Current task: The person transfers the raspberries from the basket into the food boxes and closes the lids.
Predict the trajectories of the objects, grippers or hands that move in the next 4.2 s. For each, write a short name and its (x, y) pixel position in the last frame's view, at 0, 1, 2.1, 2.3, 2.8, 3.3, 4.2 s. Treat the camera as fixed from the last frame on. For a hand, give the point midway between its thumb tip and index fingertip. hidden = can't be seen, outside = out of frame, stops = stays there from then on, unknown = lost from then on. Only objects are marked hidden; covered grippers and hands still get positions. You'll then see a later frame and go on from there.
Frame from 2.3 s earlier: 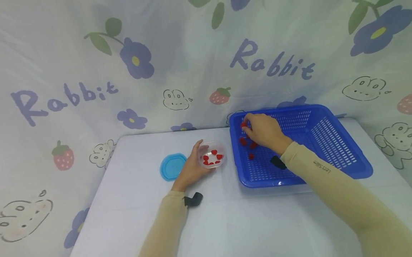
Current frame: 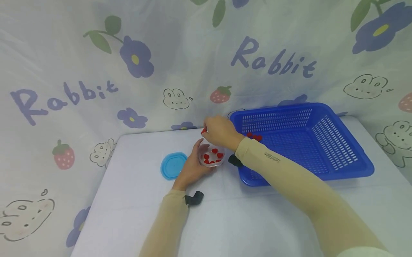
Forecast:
red raspberry: (204, 131) hidden (209, 152) stops
right hand: (197, 133) (201, 147) (198, 137) (200, 134) (207, 129) (218, 128) (235, 127)

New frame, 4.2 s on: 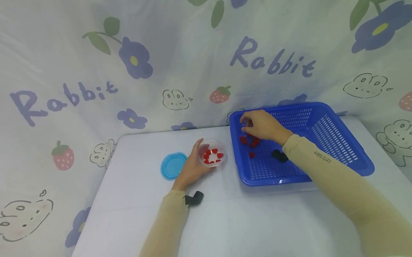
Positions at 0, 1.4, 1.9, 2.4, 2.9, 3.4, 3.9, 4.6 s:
red raspberry: hidden (259, 137) (259, 136) (261, 132) (257, 130) (254, 131) (248, 129) (233, 133)
right hand: (235, 127) (253, 139) (255, 140) (256, 135) (252, 133) (247, 134) (241, 134) (225, 137)

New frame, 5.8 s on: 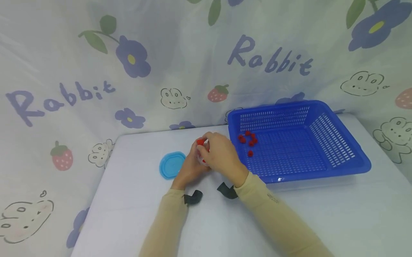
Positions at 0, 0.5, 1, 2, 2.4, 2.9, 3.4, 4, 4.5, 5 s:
red raspberry: (200, 142) (199, 151) (205, 151) (207, 152) (207, 152) hidden hidden (210, 154) stops
right hand: (193, 144) (192, 151) (198, 152) (202, 152) (202, 153) (196, 157) (191, 157) (207, 145) (221, 133) (233, 125)

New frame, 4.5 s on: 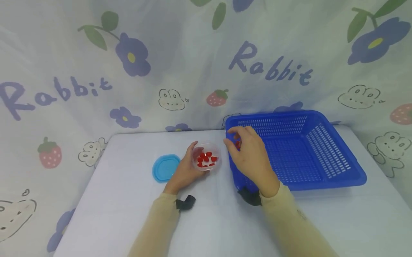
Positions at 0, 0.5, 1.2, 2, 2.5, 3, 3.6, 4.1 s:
red raspberry: (247, 160) (247, 160) (247, 160) (247, 160) (246, 160) (245, 159) (243, 153) (239, 146)
right hand: (220, 138) (231, 130) (233, 135) (237, 158) (240, 161) (240, 162) (236, 154) (236, 143)

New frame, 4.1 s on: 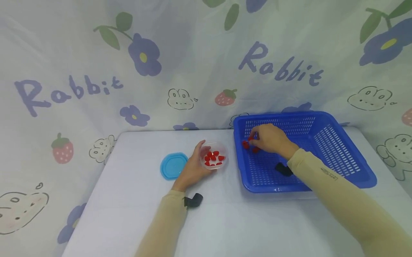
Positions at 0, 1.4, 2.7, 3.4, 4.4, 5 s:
red raspberry: (247, 146) (231, 131) (217, 147) (216, 153) stops
right hand: (244, 142) (223, 134) (210, 149) (210, 149) (222, 138) (237, 133)

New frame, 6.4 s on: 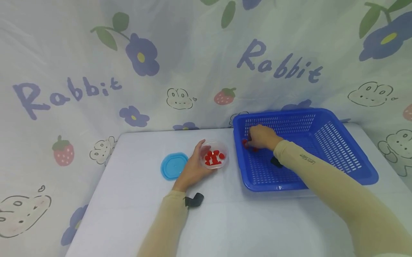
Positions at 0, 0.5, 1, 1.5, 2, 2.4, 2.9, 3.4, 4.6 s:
red raspberry: hidden (249, 141) (249, 141) (249, 141) (249, 141) (248, 138) (249, 136) (248, 131) (227, 139)
right hand: (242, 145) (243, 148) (243, 148) (243, 147) (243, 144) (243, 141) (244, 139) (241, 136) (220, 143)

